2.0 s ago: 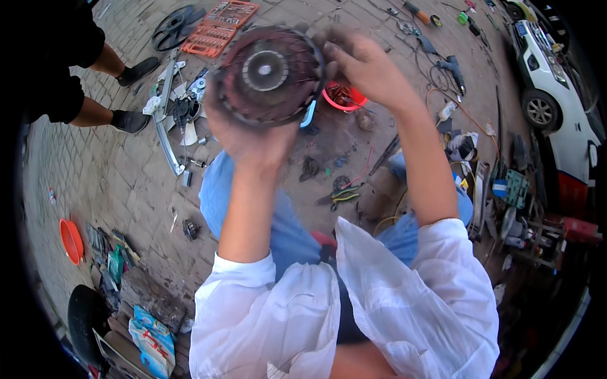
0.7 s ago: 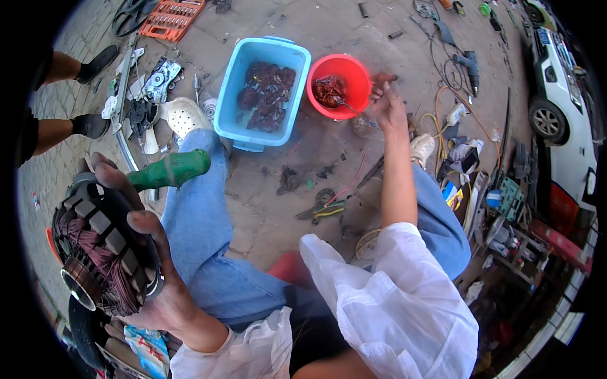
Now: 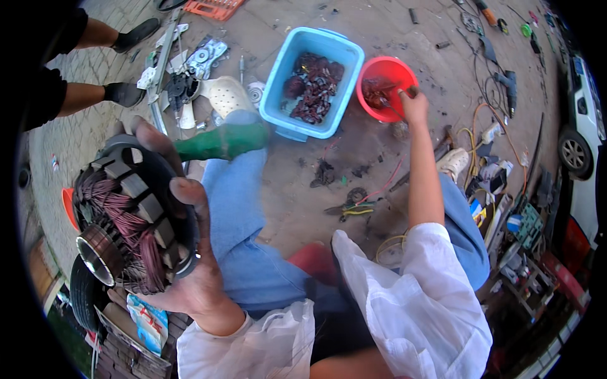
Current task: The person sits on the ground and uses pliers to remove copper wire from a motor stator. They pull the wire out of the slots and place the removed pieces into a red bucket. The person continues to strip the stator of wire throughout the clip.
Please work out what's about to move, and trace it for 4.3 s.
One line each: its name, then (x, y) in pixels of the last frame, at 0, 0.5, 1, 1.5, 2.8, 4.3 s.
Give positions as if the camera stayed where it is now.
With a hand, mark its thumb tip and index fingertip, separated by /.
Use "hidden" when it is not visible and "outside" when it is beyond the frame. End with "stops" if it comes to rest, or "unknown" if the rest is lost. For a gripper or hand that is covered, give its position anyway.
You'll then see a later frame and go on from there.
copper-wound motor stator: (136, 218) (129, 236) (121, 226) (132, 207) (435, 265) (448, 275)
green-handled screwdriver: (213, 144) (199, 168) (190, 161) (193, 147) hidden (465, 299)
small brass-coloured scrap part: hidden hidden (327, 67) (342, 54) hidden hidden
left hand: (93, 243)/(124, 135) (90, 226)/(104, 158) (81, 244)/(107, 150) (86, 243)/(120, 140) (389, 268)/(470, 198) (452, 252)/(472, 262)
right hand: (403, 90)/(410, 89) (307, 75)/(312, 67) (321, 68)/(325, 65) (351, 59)/(350, 56) (480, 213)/(471, 186) (455, 291)/(469, 282)

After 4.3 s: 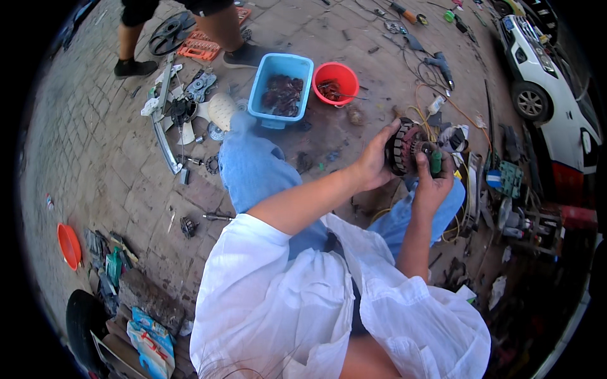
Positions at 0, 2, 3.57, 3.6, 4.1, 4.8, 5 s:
copper-wound motor stator: (408, 148) (381, 101) (356, 76) (354, 76) (354, 71) (340, 63) (344, 65)
green-handled screwdriver: (435, 161) (305, 110) (393, 100) (392, 100) (388, 90) (396, 128) (397, 128)
left hand: (395, 121)/(420, 132) (353, 85)/(384, 82) (328, 56)/(362, 52) (326, 56)/(361, 51) (321, 51)/(361, 50) (314, 53)/(351, 40) (326, 58)/(354, 44)
right hand: (420, 153)/(430, 148) (305, 107)/(304, 109) (357, 107)/(394, 72) (357, 106)/(393, 71) (357, 91)/(385, 66) (392, 128)/(397, 109) (393, 129)/(399, 111)

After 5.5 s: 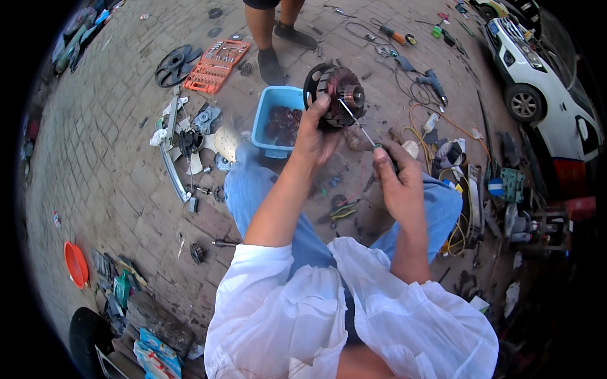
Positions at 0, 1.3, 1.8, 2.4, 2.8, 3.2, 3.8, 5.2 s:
copper-wound motor stator: (335, 96) (335, 98) (328, 94) (335, 95) (336, 97) (335, 97) (348, 110) (353, 125)
green-handled screwdriver: (378, 149) (353, 147) (355, 146) (361, 139) (369, 137) (367, 134) (380, 148) (391, 159)
left hand: (326, 95)/(338, 78) (321, 95)/(339, 84) (318, 93)/(331, 79) (337, 96)/(336, 82) (327, 97)/(339, 86) (334, 96)/(342, 82) (362, 129)/(359, 105) (339, 115)/(360, 107)
right hand: (377, 151)/(373, 150) (361, 140)/(345, 149) (365, 134)/(349, 154) (353, 134)/(356, 135) (362, 132)/(358, 148) (363, 131)/(360, 142) (374, 149)/(376, 157) (385, 164)/(391, 156)

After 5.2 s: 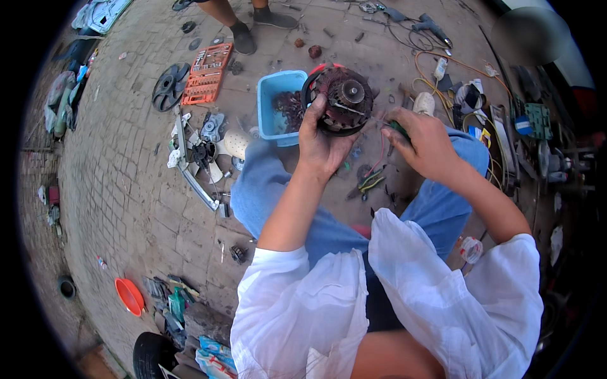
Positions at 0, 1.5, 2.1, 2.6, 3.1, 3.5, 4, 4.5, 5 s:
copper-wound motor stator: (339, 99) (290, 93) (290, 89) (287, 82) (280, 81) (293, 78) (303, 82) stops
green-handled screwdriver: (392, 125) (401, 146) stops
green and yellow pliers: (370, 181) (370, 181) (360, 168) (356, 150) (336, 146) (357, 151) (363, 151) (360, 146) (367, 157)
left hand: (315, 96)/(343, 77) (263, 91)/(283, 78) (251, 96)/(284, 67) (258, 89)/(277, 58) (262, 95)/(269, 49) (279, 95)/(282, 45) (284, 80)/(303, 58) (278, 79)/(304, 65) (267, 79)/(299, 60)
right hand: (386, 133)/(392, 121) (372, 191)/(371, 189) (367, 185)/(371, 181) (382, 176)/(356, 177) (374, 157)/(388, 193) (392, 137)/(411, 177) (387, 157)/(399, 185) (375, 175)/(374, 182) (378, 189)/(382, 192)

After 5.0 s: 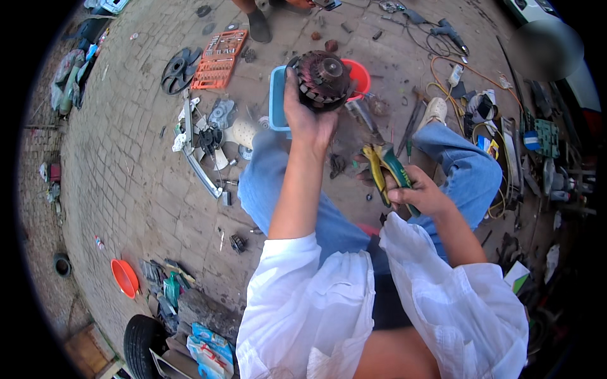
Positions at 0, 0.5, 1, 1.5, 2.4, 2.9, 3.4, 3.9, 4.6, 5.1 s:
copper-wound motor stator: (321, 81) (327, 80) (337, 86) (331, 94) (371, 125) (367, 122) (351, 135) (371, 205) (374, 177) (389, 123)
green and yellow pliers: (381, 161) (378, 171) (375, 182) stops
left hand: (285, 71)/(319, 55) (289, 76)/(327, 58) (299, 72)/(340, 62) (304, 78)/(335, 74) (353, 99)/(365, 116) (359, 98)/(370, 104) (340, 114)/(359, 123) (351, 193)/(366, 180) (344, 180)/(373, 148) (372, 109)/(386, 106)
right hand: (390, 194)/(392, 197) (374, 174)/(384, 169) (356, 95)/(358, 83) (345, 97)/(345, 95) (371, 108)/(365, 108) (387, 93)/(383, 101) (358, 164)/(358, 163) (352, 235)/(350, 232) (372, 286)/(367, 282) (433, 243)/(424, 241)

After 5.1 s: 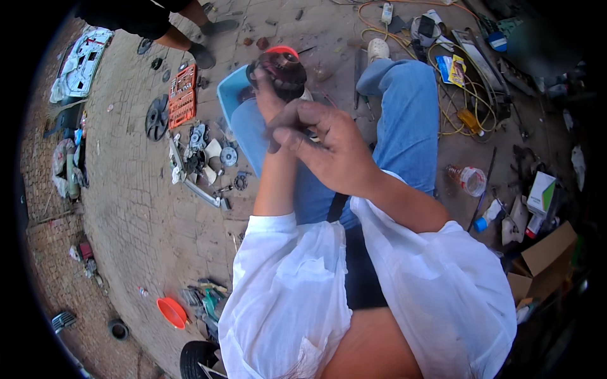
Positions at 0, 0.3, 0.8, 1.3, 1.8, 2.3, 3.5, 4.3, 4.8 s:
copper-wound motor stator: (280, 76) (281, 57) (275, 53) (299, 55) (302, 55) (314, 50) (319, 53) (320, 51) (316, 47)
left hand: (255, 73)/(274, 65) (255, 53)/(278, 40) (255, 51)/(269, 41) (272, 44)/(289, 40) (278, 43)/(293, 43) (283, 43)/(312, 33) (296, 40)/(314, 37) (298, 43)/(317, 39) (289, 42)/(312, 33)
right hand: (280, 137)/(274, 139) (316, 44)/(306, 45) (289, 93)/(288, 98) (303, 68)/(314, 60) (298, 79)/(300, 75) (333, 72)/(337, 70) (327, 45)/(328, 36) (323, 41)/(327, 33) (328, 49)/(332, 45)

